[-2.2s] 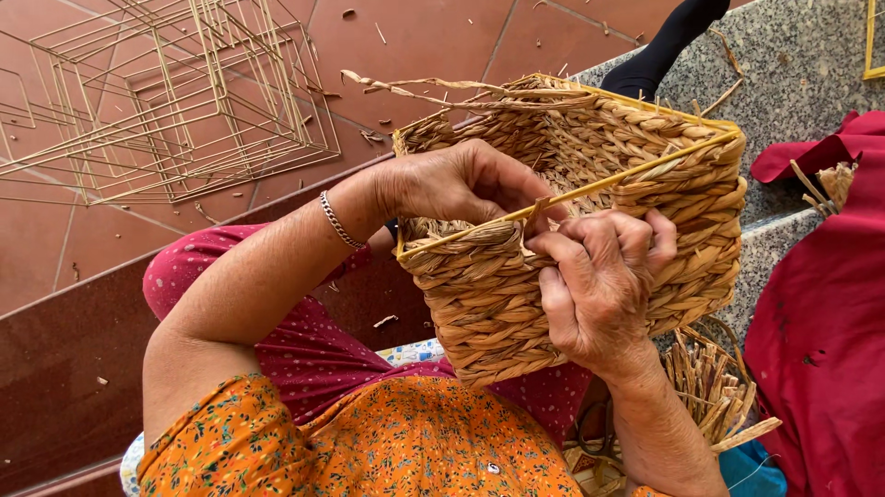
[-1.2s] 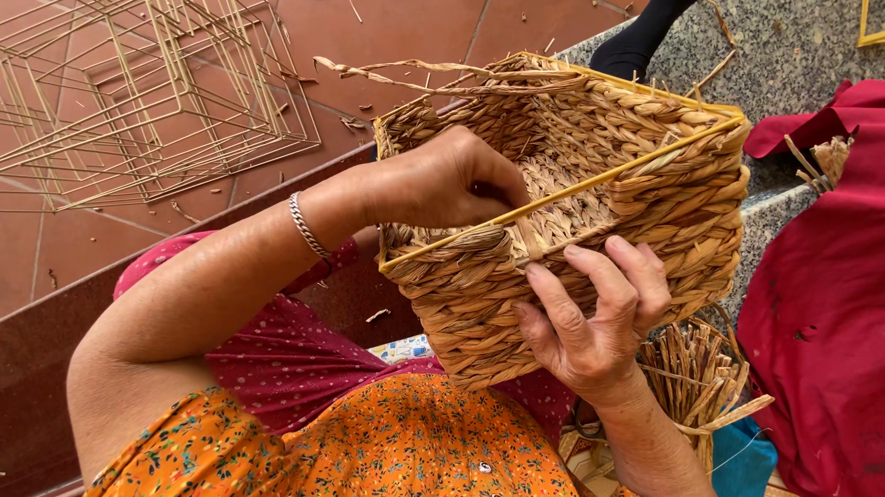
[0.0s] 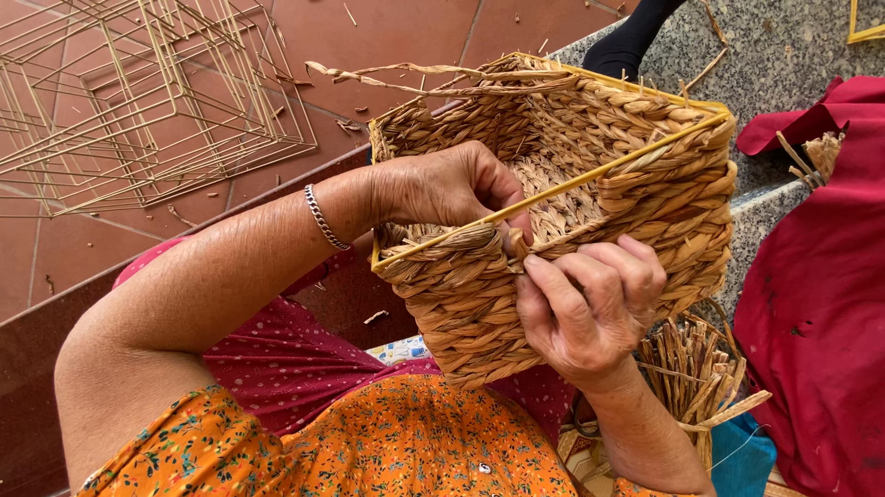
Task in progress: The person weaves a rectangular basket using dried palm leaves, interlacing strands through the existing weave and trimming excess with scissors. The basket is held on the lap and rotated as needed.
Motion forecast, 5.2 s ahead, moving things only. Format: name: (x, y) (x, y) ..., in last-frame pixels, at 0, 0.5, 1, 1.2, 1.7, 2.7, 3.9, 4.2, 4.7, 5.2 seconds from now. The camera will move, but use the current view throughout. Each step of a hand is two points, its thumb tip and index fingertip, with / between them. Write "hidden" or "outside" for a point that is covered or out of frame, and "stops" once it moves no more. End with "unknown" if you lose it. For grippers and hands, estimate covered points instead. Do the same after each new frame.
left hand: (519, 248)/(530, 242) (496, 221)/(521, 203) (497, 337)/(524, 293) (487, 335)/(516, 302) (500, 298)/(512, 277) (497, 237)/(517, 234) (504, 241)/(514, 233) (504, 244)/(514, 239) (494, 248)/(514, 242) (494, 237)/(513, 235)
right hand: (529, 271)/(533, 264) (531, 309)/(533, 308) (539, 311)/(538, 306) (528, 269)/(523, 252) (527, 267)/(521, 244) (531, 269)/(523, 242) (532, 293)/(521, 273) (535, 290)/(531, 275) (509, 271)/(524, 273) (512, 262)/(524, 267)

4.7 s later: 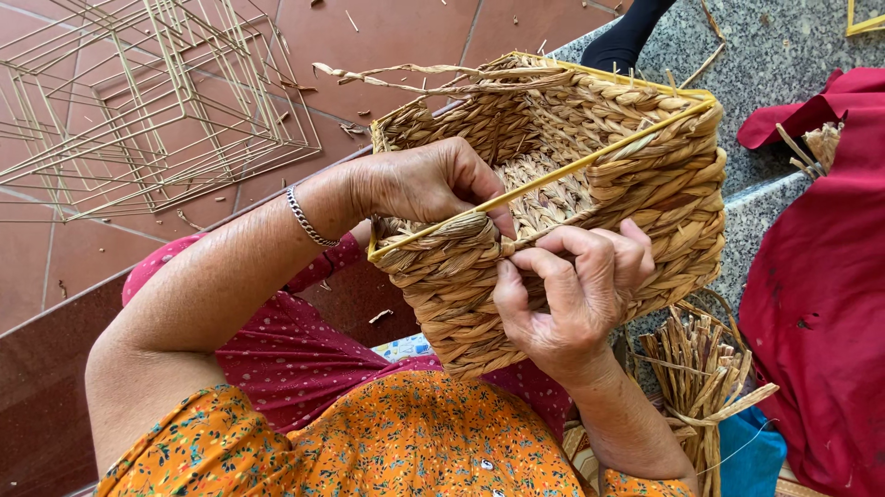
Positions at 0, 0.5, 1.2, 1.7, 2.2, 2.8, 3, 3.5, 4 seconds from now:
rectangular woven basket: (548, 207) (549, 206) (545, 202) (551, 198) (545, 198) (549, 204) (554, 202) (573, 208) (551, 170)
dark metal scissors: hidden hidden hidden hidden hidden hidden hidden (642, 384) (599, 359)
left hand: (492, 242)/(512, 236) (491, 231)/(511, 230) (486, 276)/(479, 217) (488, 262)/(470, 230) (473, 253)/(481, 224) (478, 251)/(497, 216) (485, 255)/(490, 227) (485, 187)/(488, 170) (481, 159)/(484, 148)
right hand: (506, 264)/(520, 264) (508, 254)/(520, 259) (499, 262)/(521, 250) (499, 274)/(510, 278) (504, 256)/(526, 263) (502, 277)/(516, 262) (561, 290)/(581, 287) (657, 376)/(664, 371) (594, 382)/(614, 372)

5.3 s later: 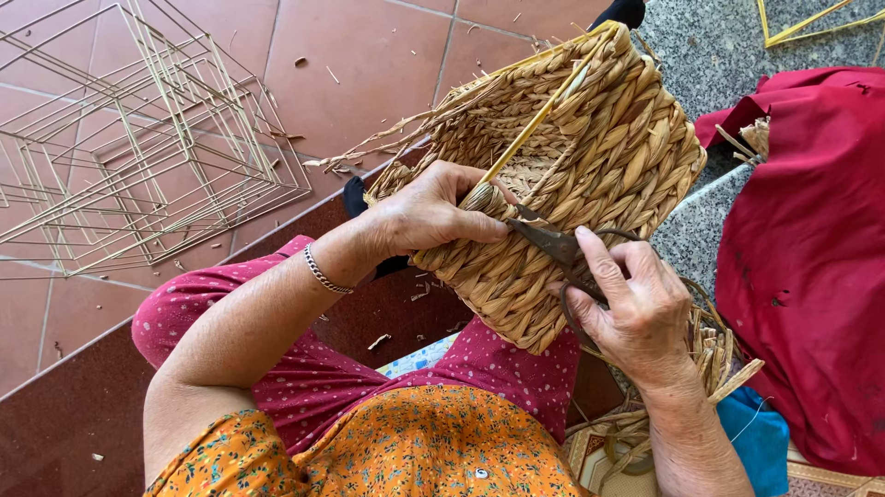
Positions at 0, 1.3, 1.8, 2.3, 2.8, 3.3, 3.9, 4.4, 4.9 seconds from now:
rectangular woven basket: (546, 186) (528, 174) (528, 175) (529, 175) (527, 176) (528, 175) (527, 173) (558, 184) (522, 129)
dark metal scissors: (571, 260) (617, 278) (530, 248) (526, 250) (528, 246) (529, 251) (522, 261) (652, 299) (620, 311)
left hand: (502, 235)/(516, 211) (441, 236)/(450, 221) (453, 220)/(467, 211) (452, 218)/(468, 212) (451, 224)/(471, 214) (450, 221)/(468, 214) (448, 223)/(466, 214) (475, 217)/(473, 220) (421, 115)/(424, 122)
right hand: (562, 291)/(581, 233) (568, 286)/(628, 248) (523, 280)/(538, 224) (521, 281)/(532, 227) (527, 279)/(535, 221) (527, 285)/(537, 227) (517, 290)/(533, 237) (630, 309)/(648, 280) (606, 321)/(629, 295)

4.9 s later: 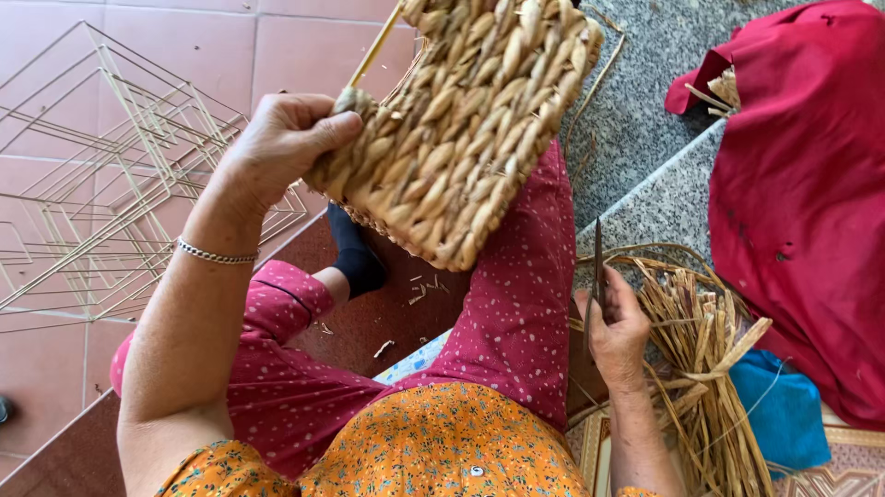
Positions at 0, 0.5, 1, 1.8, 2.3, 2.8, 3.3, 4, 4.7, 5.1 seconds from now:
rectangular woven basket: (456, 117) (408, 122) (430, 137) (446, 141) (354, 166) (343, 177) (359, 166) (462, 195) stops
dark metal scissors: (597, 283) (601, 311) hidden hidden hidden hidden hidden hidden hidden hidden
long dried palm strand: hidden hidden hidden (287, 72) (287, 72) (287, 72) (287, 72) (287, 72) (334, 94) (313, 116)
left hand: (352, 119)/(360, 126) (294, 130)/(310, 138) (378, 186)/(382, 200) (441, 275)/(434, 250) (321, 288)/(322, 288) (415, 205)/(391, 194) (416, 201)/(426, 182) (409, 196)/(434, 213) (390, 135)/(403, 148) (365, 143)/(374, 151)
right hand: (584, 295)/(605, 266) (591, 327)/(611, 307) (561, 282)/(568, 248) (526, 276)/(517, 247) (464, 297)/(455, 291) (438, 253)/(452, 215) (453, 259)/(452, 238) (505, 226)/(541, 189) (473, 244)/(496, 202) (474, 249)/(497, 205)

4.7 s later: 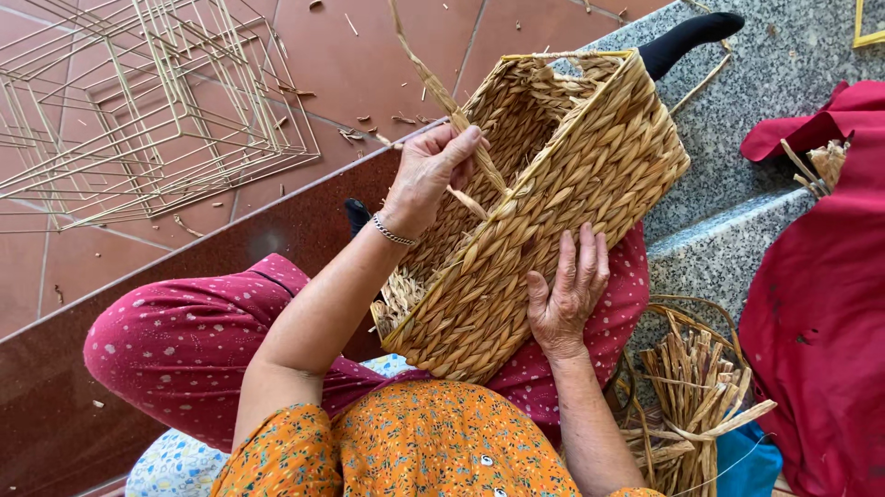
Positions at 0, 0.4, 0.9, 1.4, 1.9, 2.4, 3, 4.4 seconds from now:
long dried palm strand: (454, 110) (411, 120) (425, 140) (388, 186) (366, 201) (453, 206) (429, 194) (492, 225)
left hand: (473, 133)/(482, 149) (438, 131)/(446, 141) (481, 161)/(488, 161) (490, 199)/(493, 194) (219, 149)/(262, 96) (441, 214)/(441, 208) (491, 233)/(495, 217) (490, 220)/(492, 208)
right hand: (531, 274)/(566, 232) (530, 279)/(566, 236) (538, 278)/(574, 237) (538, 276)/(572, 235) (547, 257)/(570, 236) (475, 277)/(513, 215) (513, 244)/(514, 232) (505, 234)/(508, 220)

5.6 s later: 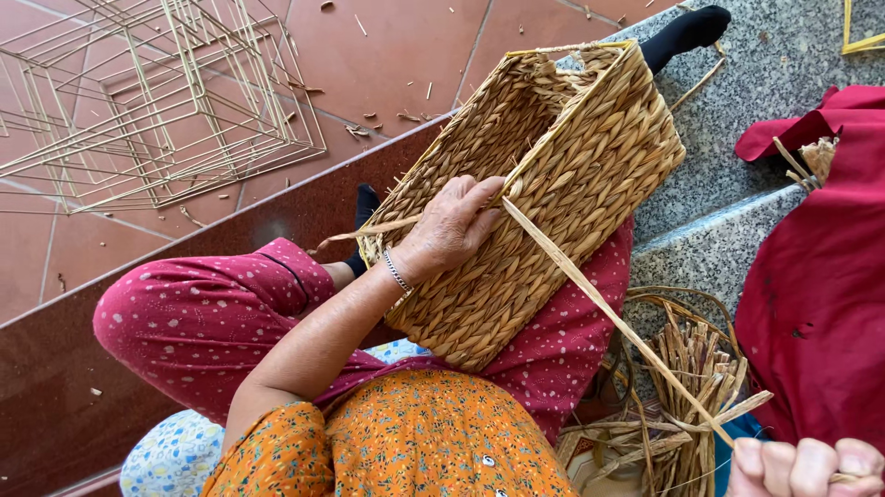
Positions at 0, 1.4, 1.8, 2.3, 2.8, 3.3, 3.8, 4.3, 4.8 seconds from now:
long dried palm strand: (615, 320) (521, 236) (544, 272) (472, 298) (408, 140) (397, 136) (457, 205) (450, 227) (456, 232)
shorter dried palm strand: (380, 229) (421, 193) (402, 187) (424, 208) (424, 208) (424, 208) (424, 208) (424, 208) hidden
left hand: (496, 216)/(504, 180) (473, 203)/(474, 207) (469, 203)/(468, 196) (489, 200)/(491, 184) (361, 91)/(365, 84) (355, 119)/(329, 69) (430, 151)/(447, 166) (448, 170)/(460, 157) (466, 183)/(475, 177)
right hand: (835, 474)/(829, 479) (511, 234)/(525, 254) (518, 234)/(529, 257) (523, 209)/(511, 218) (503, 206)/(511, 184) (505, 225)/(493, 213) (515, 228)/(499, 210) (511, 228)/(503, 212) (532, 235)/(529, 224)

